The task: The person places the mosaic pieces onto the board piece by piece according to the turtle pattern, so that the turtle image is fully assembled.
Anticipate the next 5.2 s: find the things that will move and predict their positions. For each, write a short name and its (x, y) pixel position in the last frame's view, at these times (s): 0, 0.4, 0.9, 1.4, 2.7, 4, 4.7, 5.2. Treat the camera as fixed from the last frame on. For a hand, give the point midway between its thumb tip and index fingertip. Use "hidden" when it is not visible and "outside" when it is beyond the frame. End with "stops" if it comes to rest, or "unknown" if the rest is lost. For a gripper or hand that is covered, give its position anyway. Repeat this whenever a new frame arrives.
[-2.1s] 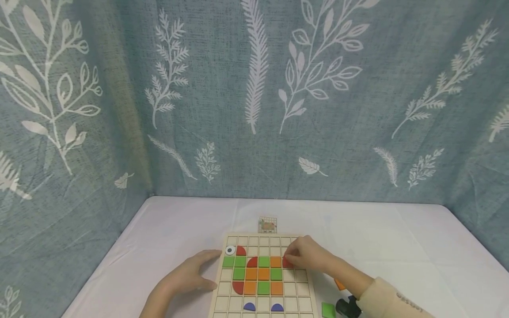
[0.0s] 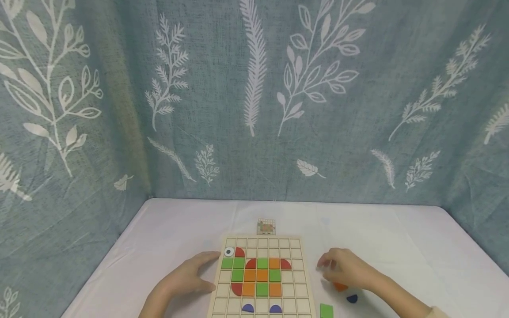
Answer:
orange square tile: (340, 286) (340, 284) (339, 286) (339, 282) (306, 275) (288, 276) stops
right hand: (309, 269) (323, 283) (324, 284) (322, 281) (292, 273) (275, 273) stops

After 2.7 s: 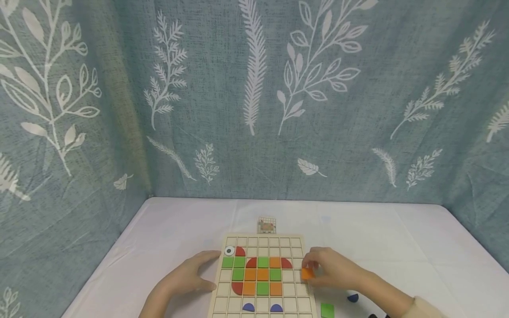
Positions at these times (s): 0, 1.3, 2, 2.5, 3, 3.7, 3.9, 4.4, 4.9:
orange square tile: (307, 275) (288, 275) stops
right hand: (293, 272) (275, 272) (274, 273) (276, 273) (290, 276) (310, 296) (309, 299) (306, 310) (310, 308)

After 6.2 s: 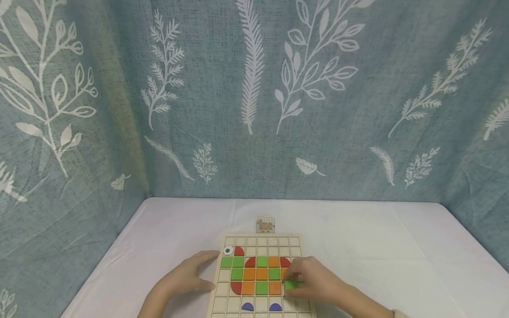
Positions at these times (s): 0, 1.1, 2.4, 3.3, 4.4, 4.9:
blue semicircle tile: hidden (353, 295) (353, 295) (351, 297) (352, 284) (324, 276)
right hand: (274, 284) (271, 287) (336, 292) (335, 296) (336, 280) (310, 269)

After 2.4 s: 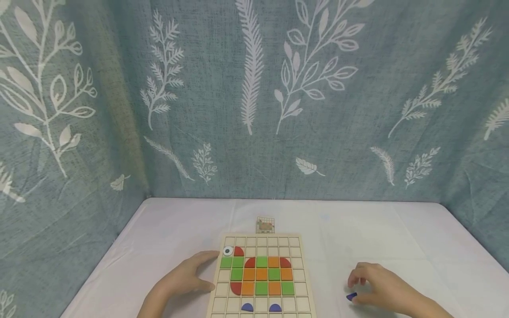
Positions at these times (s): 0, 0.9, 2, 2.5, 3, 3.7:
blue semicircle tile: (351, 297) (352, 297) (352, 284) (324, 276) (298, 271) hidden
right hand: (336, 292) (335, 297) (336, 280) (310, 269) (285, 265) unknown

